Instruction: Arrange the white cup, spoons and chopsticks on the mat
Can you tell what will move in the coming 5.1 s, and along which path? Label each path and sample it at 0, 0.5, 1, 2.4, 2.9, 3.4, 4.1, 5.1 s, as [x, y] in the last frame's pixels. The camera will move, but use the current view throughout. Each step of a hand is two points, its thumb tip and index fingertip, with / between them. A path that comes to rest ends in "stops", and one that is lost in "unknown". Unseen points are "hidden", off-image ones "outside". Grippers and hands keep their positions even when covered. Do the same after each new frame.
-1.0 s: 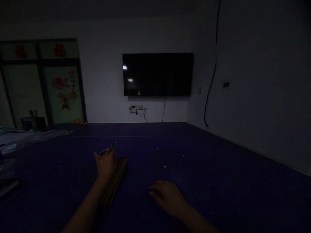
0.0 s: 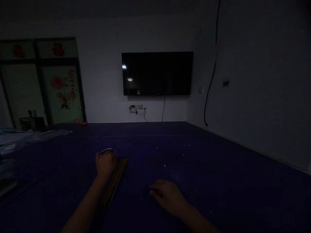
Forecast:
pair of metal spoons: [113, 147] [112, 147] [108, 145] [132, 165] [131, 165] [130, 166] [131, 166] [125, 179]
left hand: [115, 155]/[114, 153] [115, 154]/[114, 151] [110, 151]/[112, 145] [128, 173]/[131, 175] [128, 173]/[130, 175] [129, 174]/[132, 177] [129, 175]/[132, 174] [125, 157]/[127, 150]

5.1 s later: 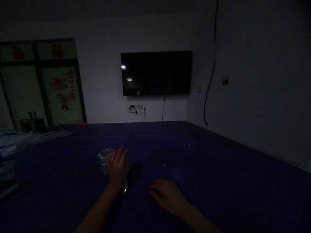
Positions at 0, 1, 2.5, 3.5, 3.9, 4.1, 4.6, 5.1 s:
white ceramic soup spoon: [102, 157] hidden hidden hidden hidden hidden [111, 155] [112, 155]
left hand: [125, 158]/[127, 150] [102, 155]/[100, 153] [106, 154]/[108, 155] [108, 153]/[110, 151] [109, 153]/[110, 151] [109, 153]/[111, 151] [109, 154]/[112, 151] [111, 154]/[114, 150]

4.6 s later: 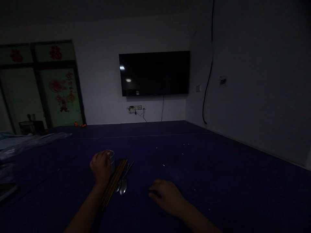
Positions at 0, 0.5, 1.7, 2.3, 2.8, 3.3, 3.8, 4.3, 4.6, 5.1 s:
white ceramic soup spoon: [110, 156] [111, 157] [132, 180] [133, 182] [134, 181] [134, 181] [133, 181] [132, 182] stops
left hand: [108, 155]/[111, 152] [110, 155]/[113, 151] [134, 160]/[137, 158] [133, 167]/[137, 161] [131, 171]/[136, 165] [131, 172]/[135, 171] [133, 171]/[134, 173] [132, 170]/[133, 171] stops

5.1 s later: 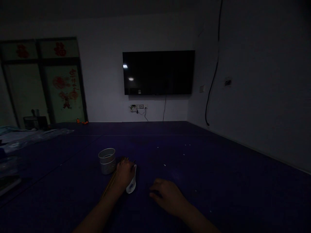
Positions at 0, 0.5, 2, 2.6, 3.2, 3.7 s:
white ceramic soup spoon: [133, 181] [133, 182] [139, 174] [138, 170] [137, 166] [133, 178]
left hand: [134, 167]/[135, 167] [136, 167]/[136, 171] [144, 175]/[140, 174] [137, 175]/[139, 172] [135, 173]/[141, 168] [130, 165]/[130, 164]

